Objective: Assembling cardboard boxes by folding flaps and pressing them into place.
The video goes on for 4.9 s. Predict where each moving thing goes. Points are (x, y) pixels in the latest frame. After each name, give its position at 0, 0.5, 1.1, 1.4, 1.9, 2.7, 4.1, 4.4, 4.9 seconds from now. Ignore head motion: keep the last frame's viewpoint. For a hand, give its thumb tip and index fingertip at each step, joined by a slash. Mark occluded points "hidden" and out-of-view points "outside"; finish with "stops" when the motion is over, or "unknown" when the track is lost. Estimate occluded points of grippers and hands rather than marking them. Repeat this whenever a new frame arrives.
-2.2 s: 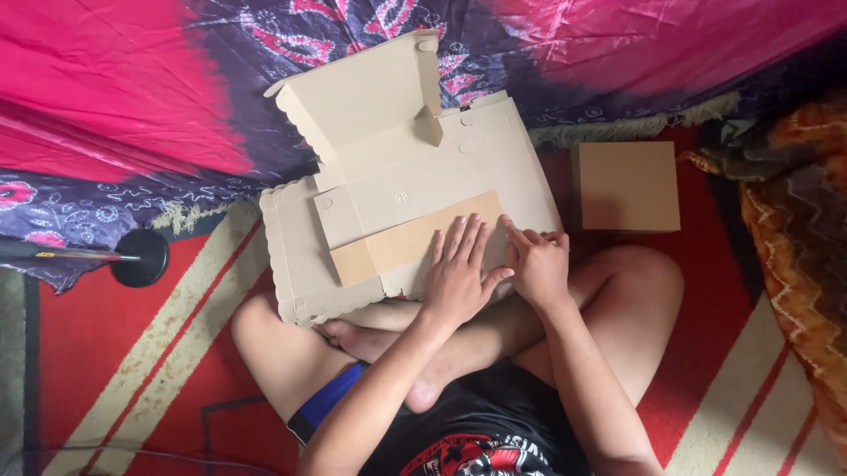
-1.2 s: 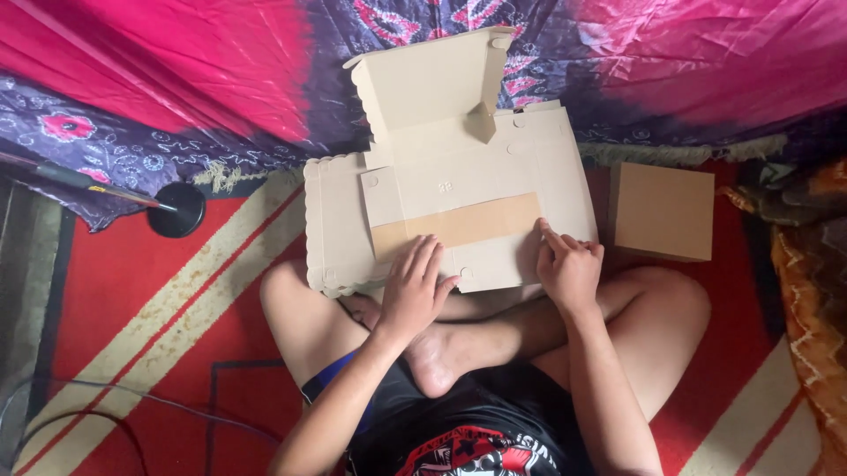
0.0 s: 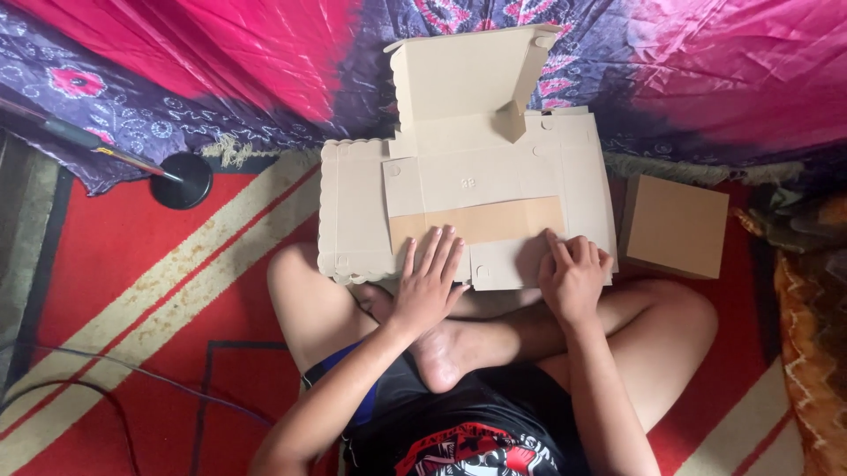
die-cut cardboard box blank with scalloped lid: (463, 153) (461, 153) (461, 151) (464, 153) (464, 152) (462, 149) (477, 161) (478, 173) (513, 203)
left hand: (467, 288)/(463, 240) (456, 282)/(459, 241) (447, 270)/(449, 244) (442, 271)/(438, 245) (420, 274)/(410, 248) (418, 289)/(389, 250) (490, 276)/(511, 264) (487, 290)/(502, 292) (481, 339)/(497, 347)
right hand: (557, 257)/(549, 235) (475, 260)/(468, 252) (514, 253)/(504, 240) (555, 246)/(544, 233) (565, 246)/(555, 230) (566, 242)/(571, 218) (537, 287)/(516, 284) (544, 278)/(521, 262) (569, 259)/(548, 228)

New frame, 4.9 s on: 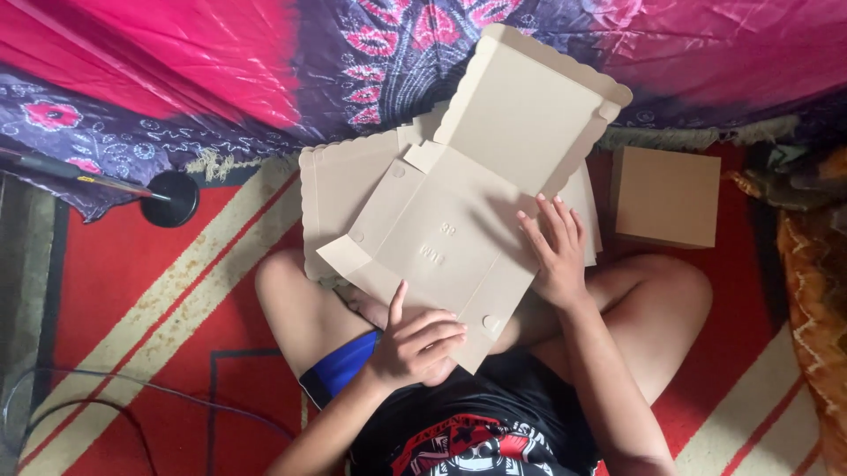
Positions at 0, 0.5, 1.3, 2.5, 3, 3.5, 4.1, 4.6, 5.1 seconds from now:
die-cut cardboard box blank with scalloped lid: (476, 193) (486, 197) (498, 193) (439, 203) (462, 194) (501, 192) stops
left hand: (450, 335)/(468, 342) (390, 296)/(406, 300) (382, 255)/(349, 225) (267, 257)/(300, 204) (375, 205)/(400, 152) (480, 215)/(448, 169) (495, 228)/(454, 178) (497, 229)/(456, 179) (466, 251)/(448, 209)
right hand: (544, 243)/(515, 214) (528, 255)/(514, 247) (512, 254)/(497, 239) (428, 265)/(423, 216) (446, 256)/(437, 220) (483, 240)/(470, 203) (548, 220)/(532, 180) (594, 180)/(594, 140) (478, 231)/(472, 191)

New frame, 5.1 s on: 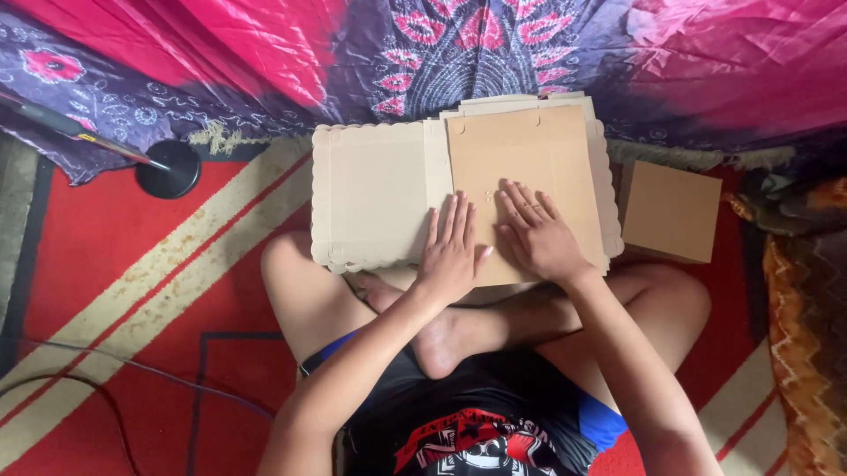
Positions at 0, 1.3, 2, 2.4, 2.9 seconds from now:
left hand: (489, 250)/(473, 207) (467, 288)/(464, 249) (465, 288)/(462, 250) (469, 285)/(464, 251) (463, 284)/(467, 258)
right hand: (501, 231)/(499, 191) (435, 192)/(455, 144) (439, 141)/(457, 111) (440, 131)/(458, 102) (441, 145)/(453, 117)

